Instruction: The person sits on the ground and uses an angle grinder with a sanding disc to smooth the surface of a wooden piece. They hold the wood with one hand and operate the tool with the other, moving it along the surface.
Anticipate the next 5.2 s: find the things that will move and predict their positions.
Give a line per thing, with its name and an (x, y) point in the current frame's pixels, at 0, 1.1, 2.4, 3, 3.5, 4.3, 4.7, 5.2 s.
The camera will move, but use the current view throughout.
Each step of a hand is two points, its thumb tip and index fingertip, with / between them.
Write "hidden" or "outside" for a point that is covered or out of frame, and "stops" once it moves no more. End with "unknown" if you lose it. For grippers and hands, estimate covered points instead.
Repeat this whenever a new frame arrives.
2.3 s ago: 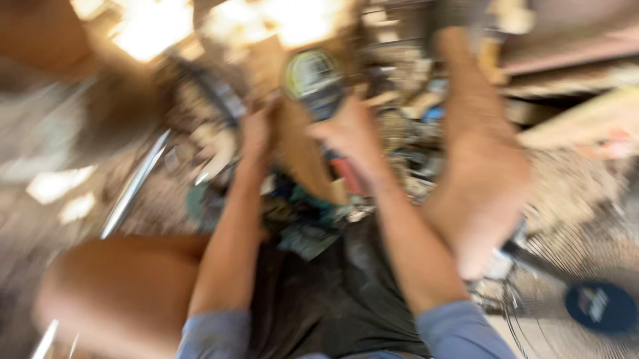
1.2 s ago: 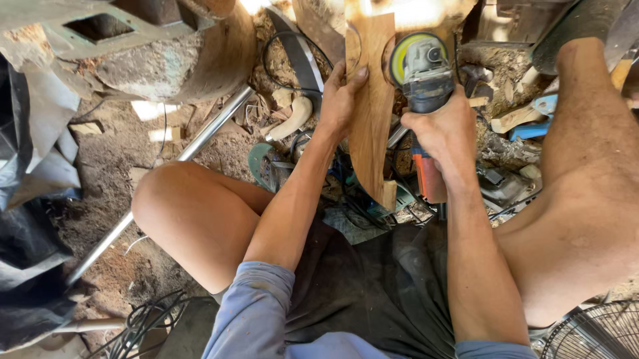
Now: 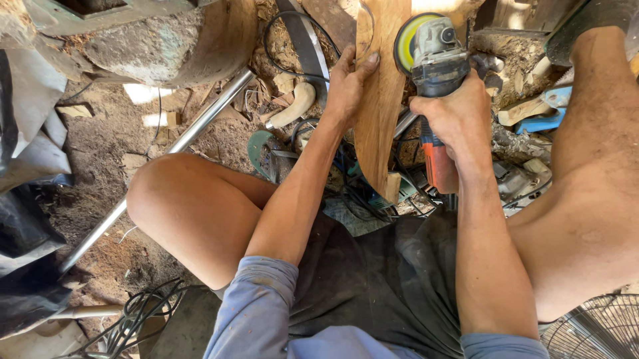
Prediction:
angle grinder with yellow sanding disc: (438, 86) (439, 92) (446, 89) (438, 90) (437, 91) (438, 89) (471, 86) (436, 86)
left hand: (375, 56)/(354, 47) (379, 39)/(372, 36) (381, 35)/(371, 38) (380, 37)/(372, 37) (379, 37)/(371, 37) (379, 37)/(371, 38) (373, 40)/(368, 35) (368, 47)/(362, 39)
right hand: (414, 105)/(437, 81) (411, 108)/(447, 80) (422, 102)/(457, 73) (411, 107)/(447, 78) (410, 106)/(446, 81) (411, 108)/(449, 78) (435, 107)/(455, 76) (411, 107)/(436, 84)

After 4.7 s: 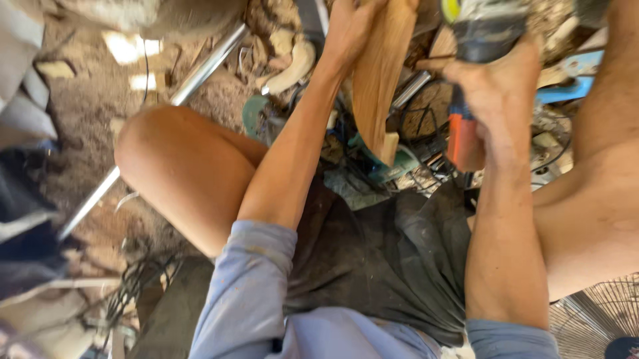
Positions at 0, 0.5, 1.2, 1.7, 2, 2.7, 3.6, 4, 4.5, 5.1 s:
angle grinder with yellow sanding disc: (483, 50) (445, 51) (449, 44) (444, 45) (442, 45) (445, 41) (460, 48) (448, 54) (445, 53) (457, 52)
right hand: (443, 73)/(467, 39) (416, 75)/(444, 50) (419, 73)/(448, 39) (417, 70)/(443, 43) (413, 68)/(441, 43) (414, 67)/(442, 41) (431, 66)/(466, 31) (417, 74)/(454, 42) (418, 74)/(452, 43) (425, 74)/(462, 40)

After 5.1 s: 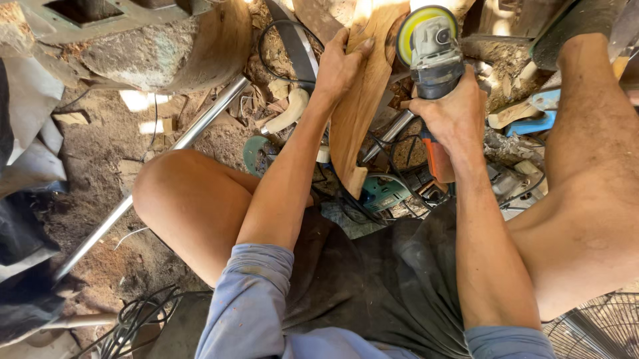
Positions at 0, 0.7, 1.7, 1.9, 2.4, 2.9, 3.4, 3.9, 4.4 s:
angle grinder with yellow sanding disc: (438, 86) (432, 88) (443, 85) (434, 89) (434, 85) (435, 85) (435, 84) (476, 89) (433, 87)
left hand: (372, 39)/(357, 30) (371, 38)/(356, 28) (369, 43)/(360, 42) (370, 50)/(357, 45) (374, 47)/(355, 41) (374, 53)/(362, 50) (380, 51)/(354, 40) (353, 51)/(363, 51) (359, 51)/(346, 35)
right hand: (411, 106)/(442, 76) (406, 109)/(434, 81) (416, 104)/(432, 78) (412, 108)/(435, 81) (408, 106)/(435, 81) (407, 104)/(436, 82) (410, 104)/(440, 83) (443, 103)/(455, 83) (407, 108)/(428, 83)

